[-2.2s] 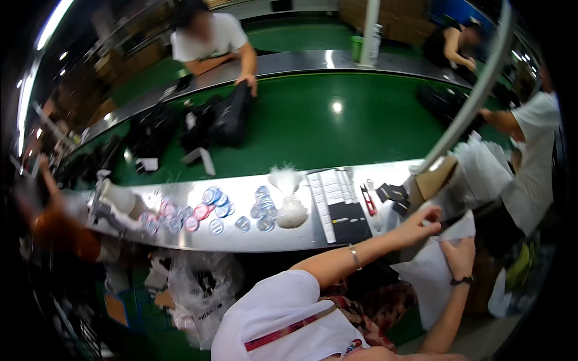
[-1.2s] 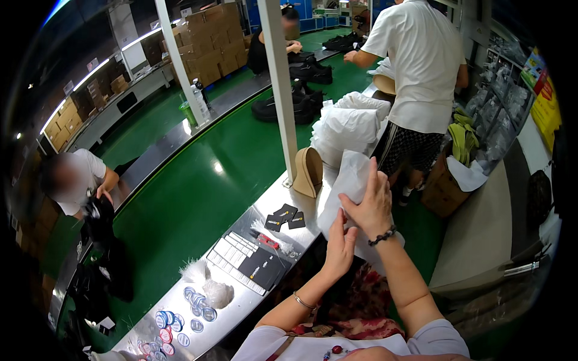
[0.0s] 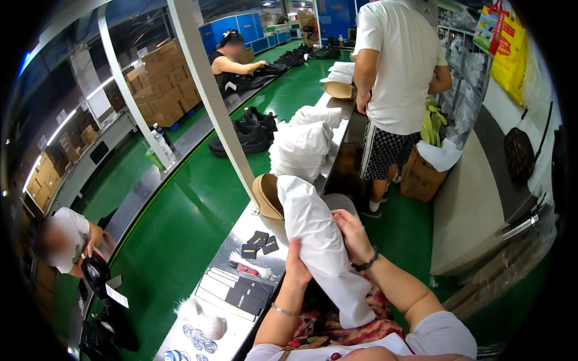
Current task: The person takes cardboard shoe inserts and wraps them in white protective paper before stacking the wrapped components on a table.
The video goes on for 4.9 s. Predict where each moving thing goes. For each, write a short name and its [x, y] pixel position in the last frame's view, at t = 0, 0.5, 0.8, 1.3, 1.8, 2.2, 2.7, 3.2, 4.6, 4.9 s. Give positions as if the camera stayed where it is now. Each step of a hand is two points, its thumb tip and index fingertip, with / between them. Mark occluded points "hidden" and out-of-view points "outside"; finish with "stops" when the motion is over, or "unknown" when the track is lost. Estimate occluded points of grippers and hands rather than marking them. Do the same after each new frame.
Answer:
white paper-wrapped shoe insert: [320, 239] [317, 241] [305, 232] [294, 233] [279, 234] [290, 233] [292, 233] [298, 232] [307, 199] [284, 193]
brown cardboard shoe insert stack: [267, 197] [267, 197] [267, 197] [267, 197] [267, 197] [267, 197] [267, 197] [267, 197] [246, 191] [234, 210]
left hand: [292, 235]/[310, 226] [302, 244]/[310, 228] [301, 241]/[311, 226] [282, 240]/[295, 217] [289, 252]/[294, 227] [294, 250]/[305, 221] [295, 250]/[310, 224] [310, 245]/[311, 230] [224, 205]/[214, 190] [211, 225]/[201, 215]
right hand: [337, 216]/[326, 216] [357, 242]/[342, 207] [343, 258]/[345, 211] [347, 244]/[343, 231] [327, 240]/[333, 228] [342, 237]/[326, 223] [340, 240]/[325, 232] [322, 259]/[342, 222] [312, 211]/[329, 188] [291, 204]/[307, 181]

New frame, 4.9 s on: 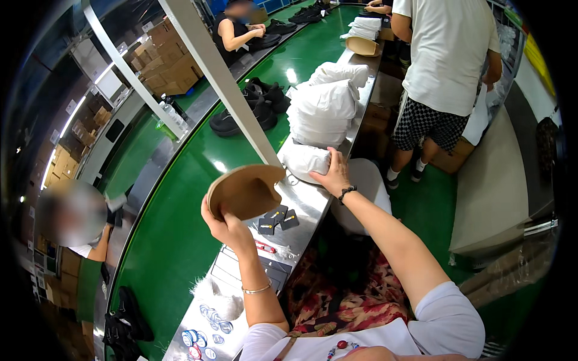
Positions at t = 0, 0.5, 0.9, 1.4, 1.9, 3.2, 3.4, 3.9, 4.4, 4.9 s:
brown cardboard shoe insert stack: [245, 191] [292, 215] [330, 235] [361, 229] [309, 207] [304, 216] [308, 215] [317, 201] [299, 217] [291, 204]
brown cardboard shoe insert: hidden hidden hidden hidden hidden hidden hidden [303, 218] [276, 223] [238, 243]
left hand: [223, 205]/[211, 195] [268, 211]/[264, 197] [299, 221]/[291, 203] [310, 222]/[318, 224] [310, 213]/[311, 218] [311, 219]/[315, 216] [313, 217]/[318, 214] [295, 216]/[300, 225] [260, 225]/[268, 226] [203, 249]/[212, 245]
right hand: [313, 173]/[330, 148] [335, 218]/[322, 193] [373, 227]/[341, 213] [381, 240]/[376, 222] [325, 198]/[321, 176] [298, 208]/[293, 202] [300, 205]/[295, 202] [310, 191]/[302, 189] [298, 233]/[285, 193] [269, 194]/[277, 165]

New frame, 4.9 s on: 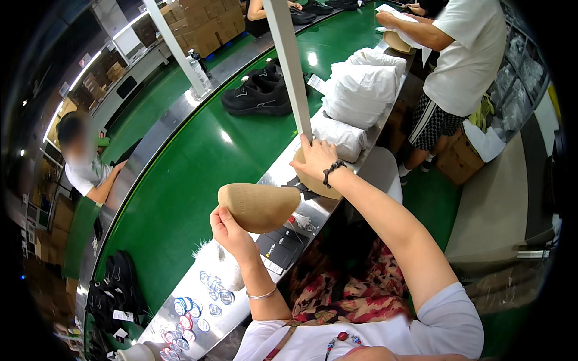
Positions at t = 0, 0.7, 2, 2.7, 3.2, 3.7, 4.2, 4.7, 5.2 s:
brown cardboard shoe insert stack: [314, 176] [326, 172] stops
brown cardboard shoe insert: [259, 207] [366, 214] [364, 189] [375, 170] hidden hidden hidden hidden hidden
white wrapping paper sheet: hidden [385, 173] [393, 187] [387, 220] [385, 215] [386, 219] [393, 214] [399, 193] [375, 205]
left hand: [220, 208]/[230, 206] [359, 216]/[360, 211] [364, 200]/[363, 200] [376, 204]/[380, 195] [368, 205]/[373, 204] [368, 209]/[373, 205] [364, 195]/[365, 189] [365, 192]/[370, 176] [356, 203]/[363, 183]
right hand: [293, 163]/[306, 135] [384, 215]/[378, 203] [403, 192]/[395, 188] [382, 200]/[389, 177] [375, 192]/[387, 159] [372, 199]/[389, 157] [393, 182]/[418, 147] [371, 188]/[400, 151] [399, 192]/[388, 189]

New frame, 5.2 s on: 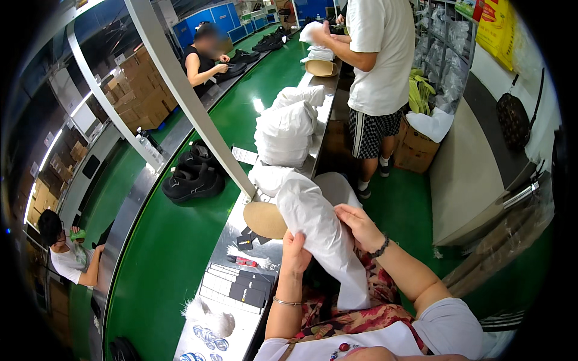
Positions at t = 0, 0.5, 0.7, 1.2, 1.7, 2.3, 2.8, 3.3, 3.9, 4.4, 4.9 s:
white wrapping paper sheet: [321, 230] [317, 238] [317, 236] [306, 233] [282, 227] [273, 230] [270, 230] [277, 234] [303, 216] [311, 239] [290, 182]
left hand: [299, 234]/[307, 215] [285, 241]/[306, 218] [288, 231]/[307, 218] [282, 234]/[292, 218] [265, 238]/[281, 214] [276, 246]/[291, 212] [274, 249]/[287, 211] [279, 257]/[291, 220] [284, 239]/[269, 230] [271, 225]/[280, 225] [253, 189]/[268, 189]
right hand: [338, 212]/[329, 212] [334, 213]/[326, 213] [333, 212]/[325, 210] [346, 240]/[329, 203] [327, 241]/[329, 220] [320, 239]/[320, 222] [328, 238]/[321, 218] [334, 232]/[315, 219] [319, 243]/[339, 209] [331, 256]/[336, 227] [305, 191]/[316, 171]

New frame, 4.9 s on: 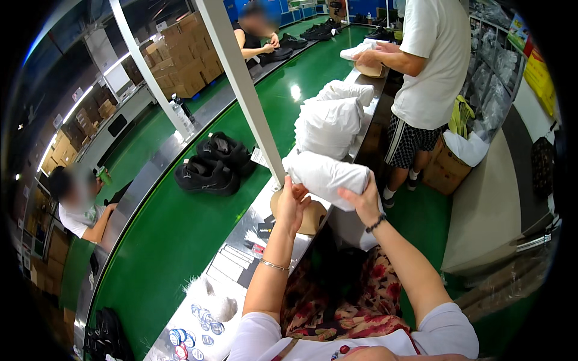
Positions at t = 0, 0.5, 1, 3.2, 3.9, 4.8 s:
brown cardboard shoe insert stack: [305, 215] [303, 201] [296, 207] [348, 229] [369, 193] [396, 220]
white wrapping paper sheet: [328, 178] [315, 169] stops
white wrapping paper sheet: hidden hidden hidden [354, 213] [362, 246] [376, 261]
left hand: [288, 177]/[304, 180] [286, 200]/[284, 198] [279, 202]/[266, 197] [338, 244]/[336, 243] [344, 226]/[342, 221] [361, 232]/[365, 224]
right hand: [342, 191]/[357, 172] [318, 178]/[337, 158] [320, 208]/[329, 186] [365, 203]/[363, 202] [367, 248]/[362, 235] [375, 233]/[373, 217]

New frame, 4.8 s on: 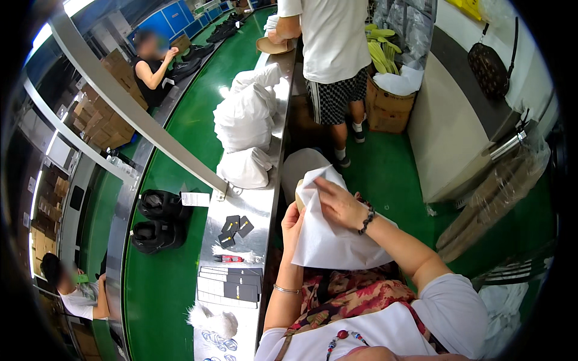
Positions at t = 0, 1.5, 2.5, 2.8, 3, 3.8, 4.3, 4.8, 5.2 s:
white wrapping paper sheet: [336, 230] [339, 227] [333, 246] [337, 248] [332, 245] [320, 229] [329, 234] [321, 221] [323, 223]
left hand: [308, 209]/[309, 200] [308, 227]/[308, 210] [304, 228]/[309, 221] [301, 218]/[309, 219] [298, 217]/[308, 219] [310, 217]/[304, 206] [299, 215]/[294, 200] [292, 209]/[292, 205] [291, 217]/[282, 213]
right hand: [323, 204]/[312, 191] [313, 227]/[307, 185] [317, 250]/[310, 207] [315, 252]/[304, 208] [319, 253]/[311, 207] [316, 245]/[320, 193] [318, 221]/[317, 194] [327, 191]/[323, 196] [323, 189]/[319, 197]

